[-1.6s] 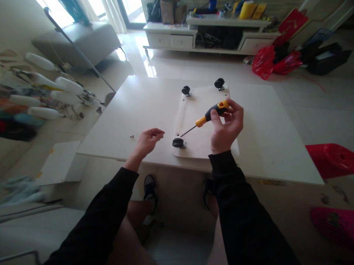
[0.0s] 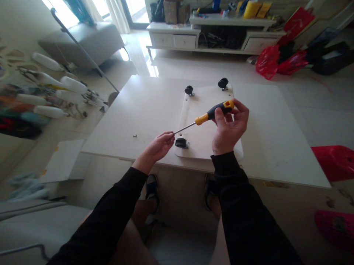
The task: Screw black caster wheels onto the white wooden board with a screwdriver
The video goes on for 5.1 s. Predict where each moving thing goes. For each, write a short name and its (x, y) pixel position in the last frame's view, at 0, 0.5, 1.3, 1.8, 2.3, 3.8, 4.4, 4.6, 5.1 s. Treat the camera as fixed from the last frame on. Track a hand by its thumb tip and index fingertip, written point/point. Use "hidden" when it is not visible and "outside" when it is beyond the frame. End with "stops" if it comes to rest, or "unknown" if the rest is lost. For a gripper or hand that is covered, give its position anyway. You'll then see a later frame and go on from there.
yellow and black screwdriver: (206, 118) (201, 115) (199, 121) (195, 124) (191, 123) (189, 127) (184, 128) stops
small screw: (173, 134) (169, 129) (187, 144) (185, 145) (186, 146) (183, 146) stops
left hand: (174, 135)/(171, 133) (169, 130)/(166, 129) (175, 142)/(174, 135) (178, 150)/(177, 141) (184, 148)/(177, 141) (182, 154)/(177, 143) stops
right hand: (215, 112)/(232, 100) (210, 113)/(226, 103) (199, 121)/(206, 102) (194, 123)/(198, 105) (191, 124)/(190, 105) (187, 121)/(188, 113) (188, 121)/(182, 114) stops

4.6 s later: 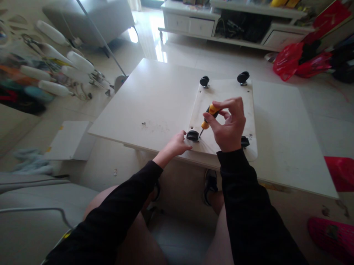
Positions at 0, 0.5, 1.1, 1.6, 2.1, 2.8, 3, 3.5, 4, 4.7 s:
yellow and black screwdriver: (207, 120) (206, 120) (206, 119) (218, 114) (221, 112) (219, 111) (220, 110) (220, 111) stops
small screw: (144, 124) (144, 124) (144, 124) (144, 124) (144, 124) (144, 124) (144, 124) (142, 124) (174, 125) (183, 121)
left hand: (192, 148)/(188, 137) (191, 148)/(188, 137) (191, 147)/(186, 136) (188, 145)/(188, 130) (193, 154)/(192, 148) (160, 129)/(160, 128) (143, 125)/(143, 122) (141, 127)/(143, 126) (174, 126)/(176, 125) (187, 124)/(179, 124)
right hand: (208, 114)/(210, 105) (210, 115)/(209, 104) (204, 118)/(207, 104) (218, 110)/(233, 95) (224, 107)/(241, 95) (221, 107)/(238, 95) (221, 107)/(240, 95) (223, 106)/(242, 94) (229, 104)/(250, 95) (237, 103)/(253, 100)

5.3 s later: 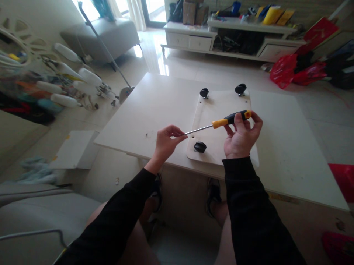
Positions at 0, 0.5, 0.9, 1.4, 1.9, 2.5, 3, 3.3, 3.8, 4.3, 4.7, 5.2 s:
yellow and black screwdriver: (222, 123) (216, 122) (225, 120) (210, 122) (201, 124) (199, 124) (197, 124) (191, 126) (190, 127) (189, 126) stops
small screw: (185, 134) (181, 133) (188, 131) (186, 140) (184, 141) (183, 142) (183, 143) (179, 143) stops
left hand: (189, 136)/(182, 134) (186, 134)/(178, 133) (189, 149)/(186, 140) (206, 171)/(200, 155) (208, 179)/(208, 172) (206, 170)/(203, 158) (209, 172)/(207, 163) (207, 168)/(209, 164) (207, 168)/(211, 166) (203, 165)/(203, 160) (208, 166)/(210, 161) (207, 166)/(210, 162)
right hand: (237, 113)/(250, 114) (231, 116)/(241, 116) (237, 115)/(255, 110) (211, 119)/(230, 103) (201, 121)/(214, 105) (200, 122)/(212, 106) (197, 124)/(210, 106) (191, 125)/(199, 109) (189, 124)/(198, 111) (190, 124)/(196, 110) (190, 122)/(195, 109) (187, 126)/(193, 110)

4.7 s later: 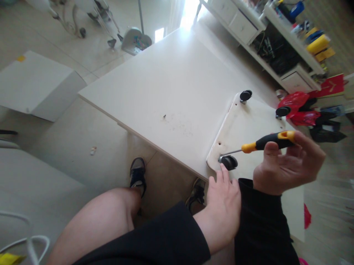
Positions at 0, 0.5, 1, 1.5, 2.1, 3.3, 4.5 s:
yellow and black screwdriver: (258, 146) (255, 147) (257, 148) (256, 148) (254, 148) (254, 149) (283, 143)
left hand: (235, 188)/(231, 178) (234, 187)/(231, 179) (234, 186)/(230, 179) (233, 187)/(230, 180) (233, 187)/(230, 181) (234, 190)/(230, 179) (165, 116)/(163, 113)
right hand: (266, 142)/(296, 133) (254, 143)/(291, 133) (257, 146)/(296, 140) (267, 148)/(290, 139) (269, 148)/(292, 140) (260, 147)/(293, 141) (290, 147)/(323, 152)

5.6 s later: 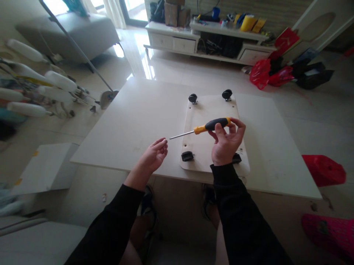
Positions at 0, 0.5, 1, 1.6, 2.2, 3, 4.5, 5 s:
yellow and black screwdriver: (203, 129) (198, 131) (197, 131) (209, 128) (197, 136) (177, 139) (174, 149) (177, 148)
small screw: (166, 139) (166, 141) (164, 140) (177, 140) (172, 159) (150, 167) (142, 176) (147, 175)
left hand: (168, 140)/(163, 139) (169, 141)/(163, 140) (168, 140)/(162, 138) (181, 155)/(181, 150) (200, 175)/(194, 164) (206, 176)/(205, 163) (208, 180)/(206, 171) (208, 180)/(206, 170)
right hand: (215, 125)/(229, 121) (210, 126)/(225, 122) (210, 124)/(220, 117) (220, 124)/(234, 115) (201, 133)/(212, 116) (181, 140)/(184, 118) (179, 145)/(181, 137) (180, 144)/(184, 135)

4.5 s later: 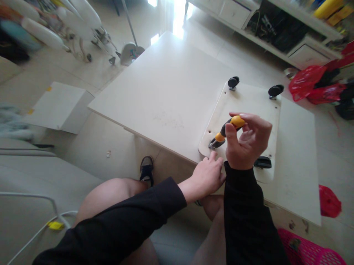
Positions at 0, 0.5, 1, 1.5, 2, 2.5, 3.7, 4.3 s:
yellow and black screwdriver: (226, 130) (227, 130) (226, 130) (226, 130) (227, 132) (293, 137) (283, 184) (275, 176)
left hand: (225, 174)/(224, 164) (225, 174)/(225, 163) (224, 175)/(222, 165) (223, 175)/(220, 165) (222, 174)/(220, 164) (216, 177)/(218, 169) (146, 195)/(147, 180) (183, 208)/(184, 196)
right hand: (225, 127)/(237, 119) (227, 127)/(237, 119) (232, 127)/(237, 118) (227, 126)/(237, 117) (224, 131)/(242, 121) (325, 136)/outside (287, 188)/(284, 186) (274, 188)/(280, 188)

